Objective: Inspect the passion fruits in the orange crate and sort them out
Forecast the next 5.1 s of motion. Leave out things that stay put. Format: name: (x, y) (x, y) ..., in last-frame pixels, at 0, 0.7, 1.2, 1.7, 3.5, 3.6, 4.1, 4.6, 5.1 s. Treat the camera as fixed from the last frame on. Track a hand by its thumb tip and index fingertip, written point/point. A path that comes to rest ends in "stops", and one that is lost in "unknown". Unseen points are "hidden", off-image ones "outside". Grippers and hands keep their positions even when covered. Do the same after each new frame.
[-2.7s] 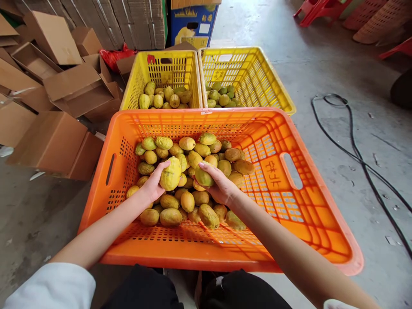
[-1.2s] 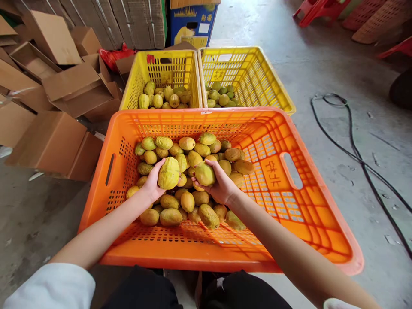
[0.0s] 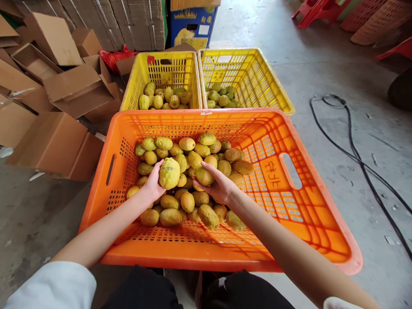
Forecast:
large wrinkled yellow passion fruit: (169, 173) (170, 175) (171, 174) (170, 176) (162, 173) (162, 174) (156, 165) (162, 150) (174, 134)
smaller green passion fruit: (204, 176) (204, 174) (203, 176) (205, 175) (205, 178) (204, 178) (199, 177) (197, 146) (203, 128)
left hand: (165, 160)/(170, 158) (172, 162)/(174, 164) (164, 161)/(174, 161) (167, 160)/(178, 163) (158, 164)/(166, 160) (157, 165)/(165, 161) (159, 152)/(159, 152) (161, 136)/(167, 136) (169, 116)/(174, 119)
right hand: (199, 163)/(199, 163) (204, 163)/(200, 165) (197, 162)/(197, 164) (204, 162)/(196, 167) (201, 162)/(199, 166) (199, 162)/(200, 166) (194, 167)/(199, 167) (193, 136)/(195, 138) (208, 111)/(202, 117)

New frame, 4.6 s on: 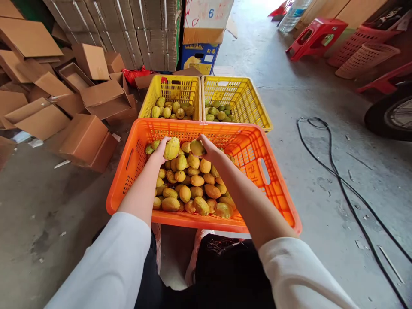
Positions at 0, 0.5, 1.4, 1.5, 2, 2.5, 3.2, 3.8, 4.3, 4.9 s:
large wrinkled yellow passion fruit: (171, 149) (181, 136) (181, 138) (183, 139) (185, 141) (181, 141) (186, 139) stops
smaller green passion fruit: (198, 148) (203, 134) (207, 139) stops
left hand: (171, 138)/(176, 138) (179, 124)/(182, 126) (177, 126)/(180, 130) (181, 127)/(183, 131) (182, 127)/(187, 132) (179, 130)/(184, 131) (182, 125)/(187, 130) (182, 128)/(189, 130) (181, 126)/(186, 131) (183, 130)/(191, 130)
right hand: (195, 139)/(196, 141) (207, 122)/(203, 126) (210, 125)/(205, 129) (206, 127)/(201, 131) (205, 124)/(203, 132) (209, 123)/(207, 130) (208, 123)/(206, 132) (208, 124)/(202, 132) unknown

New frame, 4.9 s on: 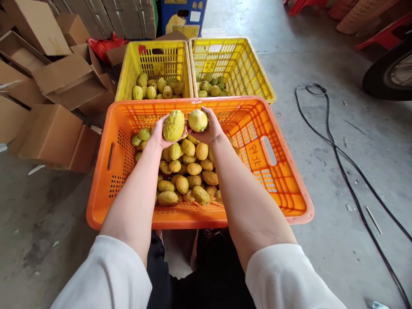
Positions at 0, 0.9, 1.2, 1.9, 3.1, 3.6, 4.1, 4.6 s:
left hand: (169, 112)/(179, 112) (163, 110)/(174, 114) (167, 107)/(176, 115) (169, 106)/(179, 115) (168, 108)/(173, 116) (161, 117)/(170, 115) (168, 110)/(172, 119) (164, 119)/(174, 117)
right hand: (196, 102)/(192, 111) (196, 103)/(198, 109) (197, 102)/(196, 111) (189, 107)/(193, 112) (190, 105)/(197, 112) (197, 109)/(195, 115) (192, 110)/(195, 112) (199, 112)/(191, 115)

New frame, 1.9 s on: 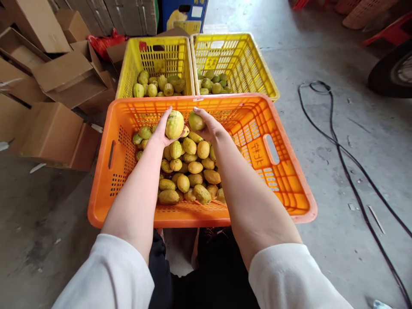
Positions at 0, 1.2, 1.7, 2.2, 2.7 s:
left hand: (171, 104)/(180, 113) (169, 106)/(175, 114) (162, 115)/(171, 113) (169, 108)/(173, 117) (165, 117)/(175, 116)
right hand: (190, 105)/(194, 110) (192, 103)/(198, 111) (198, 107)/(196, 114) (193, 108)/(196, 110) (201, 110)/(192, 113)

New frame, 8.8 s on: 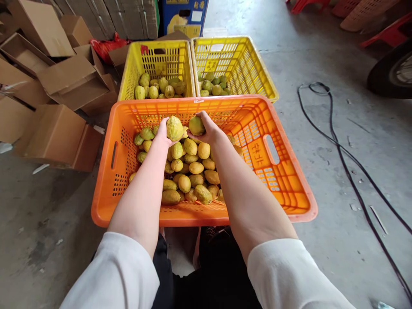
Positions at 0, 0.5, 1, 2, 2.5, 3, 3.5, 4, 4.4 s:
left hand: (169, 116)/(175, 117) (171, 117)/(177, 118) (174, 114)/(176, 120) (169, 116)/(176, 118) (175, 115)/(173, 123) (170, 117)/(171, 124) (169, 119)/(170, 124) (166, 120)/(173, 121) (171, 112)/(177, 119)

